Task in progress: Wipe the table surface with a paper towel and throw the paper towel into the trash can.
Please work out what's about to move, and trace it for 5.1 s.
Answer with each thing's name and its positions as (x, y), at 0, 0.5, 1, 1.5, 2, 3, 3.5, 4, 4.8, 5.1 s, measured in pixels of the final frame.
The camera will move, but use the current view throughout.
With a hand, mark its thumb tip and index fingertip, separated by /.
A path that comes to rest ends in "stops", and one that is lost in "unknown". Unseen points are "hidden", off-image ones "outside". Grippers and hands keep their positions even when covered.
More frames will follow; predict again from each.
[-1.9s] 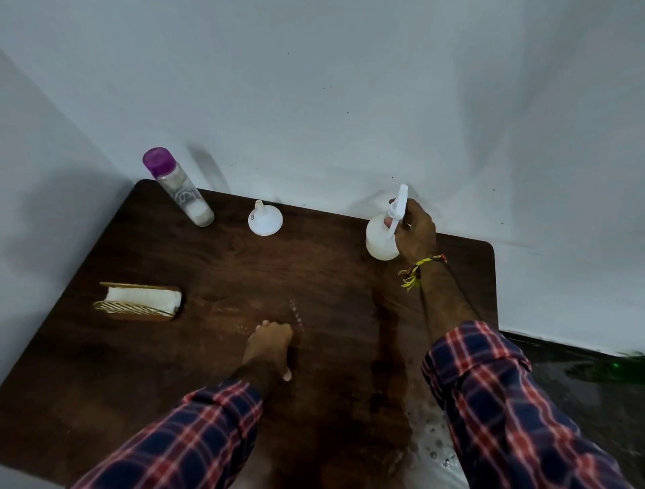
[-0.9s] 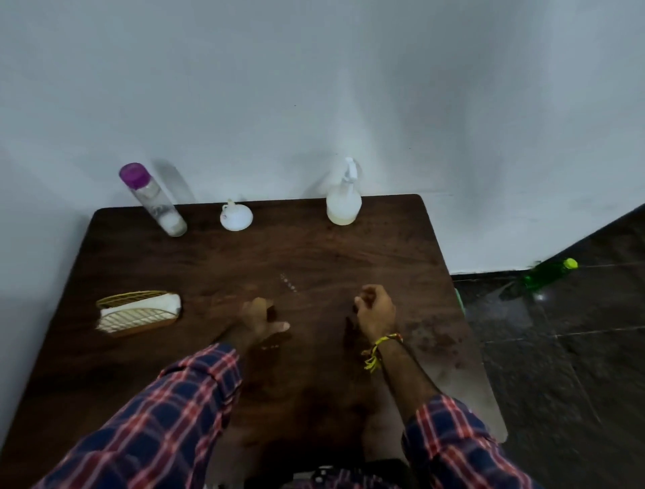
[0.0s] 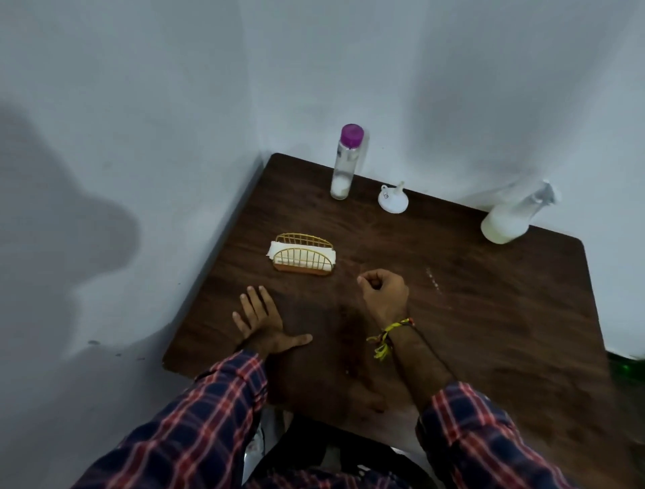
folded white paper towel: hidden hidden hidden (296, 244) (333, 237) (392, 254) (369, 268) (375, 295) (360, 338) (372, 342)
left hand: (315, 337)/(258, 289) (314, 337)/(260, 290) (313, 335)/(259, 289) (313, 335)/(259, 289) (314, 337)/(257, 290) (359, 329)/(294, 284) (357, 327)/(292, 284) (336, 300)/(297, 286) (331, 302)/(298, 287) (323, 307)/(300, 288)
right hand: (361, 278)/(360, 279) (327, 251)/(334, 251) (325, 253)/(328, 252) (317, 241)/(323, 235) (360, 225)/(365, 223) (414, 256)/(417, 249) (351, 283)/(363, 272) (356, 314)/(366, 295) (340, 363)/(347, 340) (349, 362)/(359, 343)

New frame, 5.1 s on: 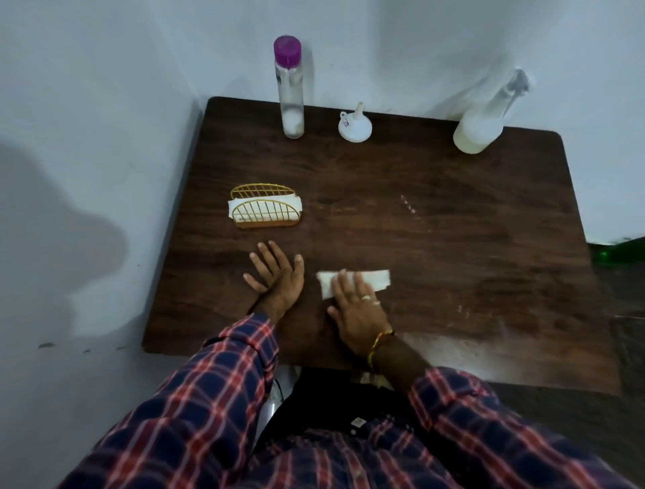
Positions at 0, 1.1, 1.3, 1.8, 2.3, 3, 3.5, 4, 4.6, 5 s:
folded white paper towel: (354, 282) (407, 281) (383, 274) (375, 240) (374, 203) (407, 216) (446, 221) (455, 234) (423, 283) (447, 310)
left hand: (298, 258)/(270, 244) (328, 285)/(307, 265) (328, 268)/(298, 248) (337, 252)/(295, 240) (331, 243)/(303, 253) (340, 253)/(297, 244) (336, 256)/(297, 240) (340, 255)/(299, 240) (341, 258)/(300, 240) (370, 305)/(342, 275)
right hand: (333, 307)/(342, 286) (379, 300)/(388, 280) (358, 299)/(365, 279) (352, 264)/(358, 241) (350, 220)/(360, 206) (379, 235)/(389, 215) (419, 235)/(428, 219) (422, 246)/(436, 231) (389, 305)/(400, 280) (408, 328)/(421, 304)

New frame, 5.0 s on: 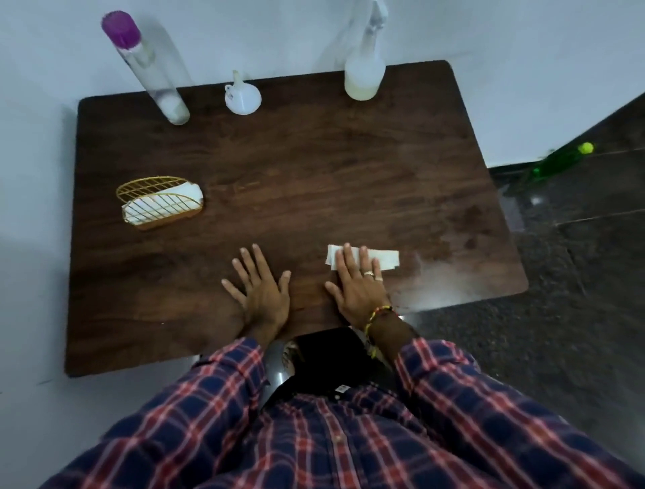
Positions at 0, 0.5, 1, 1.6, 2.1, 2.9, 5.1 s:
folded white paper towel: (363, 258) (362, 227) (358, 197) (347, 180) (384, 212) (368, 256) hidden
left hand: (287, 272)/(255, 250) (303, 239)/(277, 214) (315, 244)/(272, 209) (316, 241)/(273, 208) (316, 242)/(274, 208) (293, 254)/(278, 223) (482, 156)/(463, 137)
right hand: (328, 284)/(342, 258) (326, 250)/(341, 222) (330, 224)/(338, 199) (323, 205)/(328, 187) (358, 231)/(369, 212) (379, 267)/(391, 257) (501, 173)/(500, 172)

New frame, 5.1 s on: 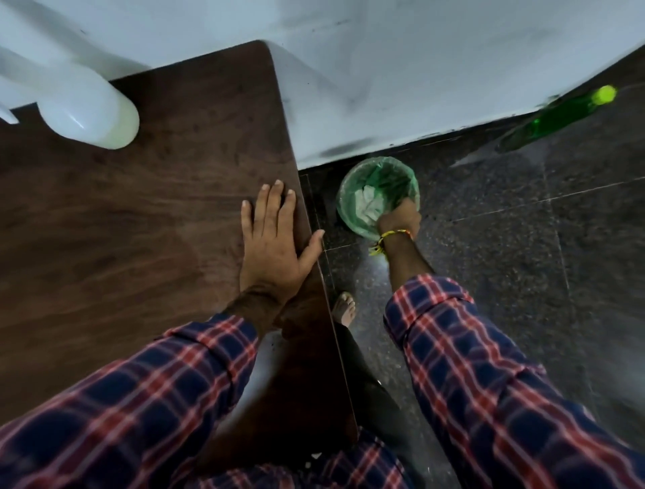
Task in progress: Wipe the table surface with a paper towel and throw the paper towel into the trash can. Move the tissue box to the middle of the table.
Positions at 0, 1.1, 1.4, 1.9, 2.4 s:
left hand: (315, 228)/(286, 193) (1, 397)/(5, 372) outside outside outside
right hand: (391, 213)/(398, 205) (132, 361)/(151, 358) (77, 383)/(95, 379) outside outside

